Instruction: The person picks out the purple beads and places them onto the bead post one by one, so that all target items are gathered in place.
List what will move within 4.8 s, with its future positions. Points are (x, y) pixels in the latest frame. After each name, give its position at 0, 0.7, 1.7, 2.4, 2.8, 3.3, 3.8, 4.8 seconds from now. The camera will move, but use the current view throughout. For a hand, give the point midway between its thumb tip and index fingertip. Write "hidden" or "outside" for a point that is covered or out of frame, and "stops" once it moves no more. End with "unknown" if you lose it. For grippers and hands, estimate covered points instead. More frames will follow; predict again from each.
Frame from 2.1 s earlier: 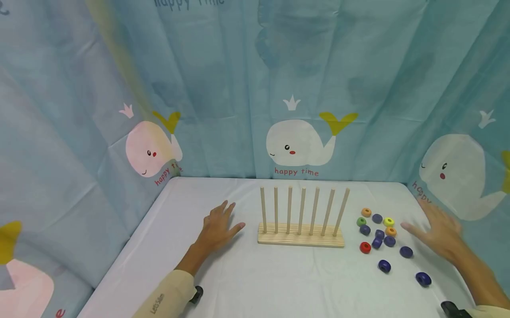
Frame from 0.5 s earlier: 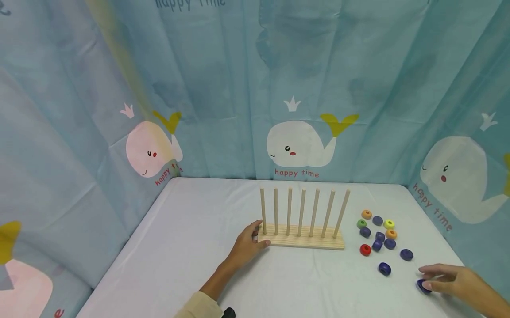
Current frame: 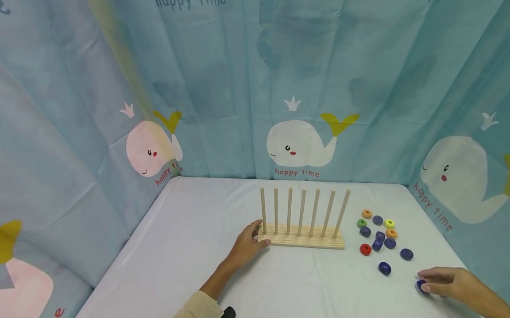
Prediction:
purple wooden bead: (422, 286) (410, 261) (380, 244) (366, 230) (354, 222) (340, 213) (329, 208) (298, 201)
right hand: (418, 285) (403, 262) (375, 246) (363, 232) (351, 225) (337, 217) (325, 211) (294, 205)

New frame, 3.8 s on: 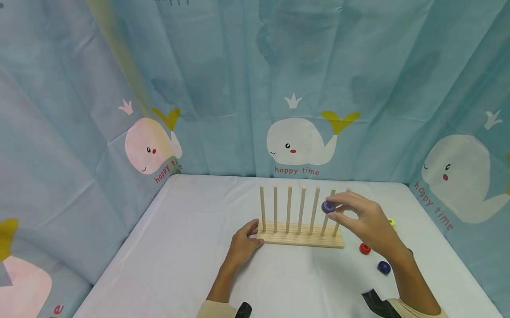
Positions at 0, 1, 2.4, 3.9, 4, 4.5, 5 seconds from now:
purple wooden bead: (328, 207) (298, 200) (273, 186) (263, 185) (262, 185) (264, 229) (264, 229)
right hand: (324, 211) (293, 204) (269, 190) (257, 186) (257, 187) (266, 184) (291, 192)

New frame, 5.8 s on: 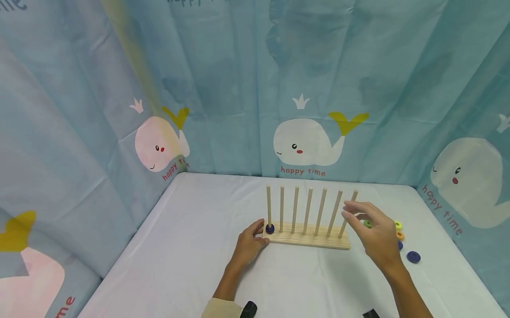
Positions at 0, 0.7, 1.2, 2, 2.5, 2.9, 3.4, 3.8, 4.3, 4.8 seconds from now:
purple wooden disc bead: (414, 257) (414, 257) (414, 257) (414, 257) (414, 257) (414, 255) (413, 255) (411, 252) (407, 245) (402, 240)
right hand: (342, 211) (376, 223) (394, 228) (416, 238) (413, 244) (410, 253) (411, 258) (409, 256) (404, 248) (400, 240)

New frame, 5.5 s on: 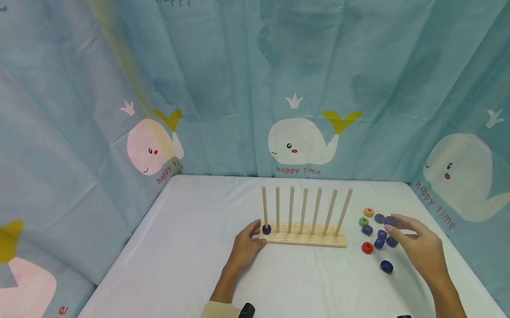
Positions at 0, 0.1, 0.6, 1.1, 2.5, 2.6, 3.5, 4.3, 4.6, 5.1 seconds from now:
purple wooden disc bead: (391, 222) (390, 218) (380, 203) (368, 193) (323, 186) (320, 186) (302, 189) (285, 187) (279, 188) (272, 186)
right hand: (390, 221) (389, 218) (379, 205) (365, 195) (319, 191) (317, 191) (298, 191) (280, 190) (274, 191) (266, 189)

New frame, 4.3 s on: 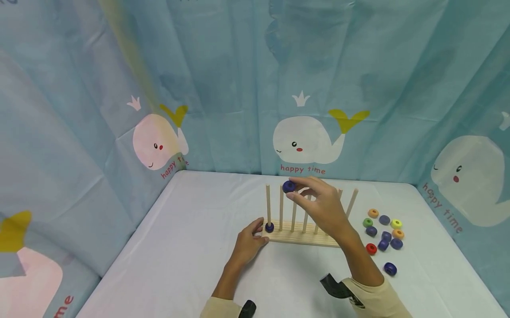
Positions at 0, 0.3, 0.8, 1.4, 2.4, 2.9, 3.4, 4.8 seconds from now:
purple wooden disc bead: (289, 186) (283, 187) (276, 185) (271, 184) (269, 223) stops
right hand: (284, 189) (278, 189) (271, 188) (265, 186) (266, 184) (282, 186) (306, 197) (388, 218)

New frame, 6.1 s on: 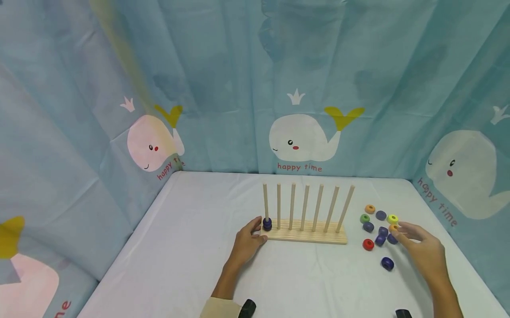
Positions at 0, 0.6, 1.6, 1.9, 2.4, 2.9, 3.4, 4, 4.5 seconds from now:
purple wooden disc bead: (393, 239) (393, 239) (392, 240) (391, 239) (390, 236) (387, 230) (381, 221) (373, 205) (369, 191)
right hand: (397, 229) (395, 234) (390, 242) (389, 243) (388, 236) (386, 230) (379, 221) (372, 206) (367, 194)

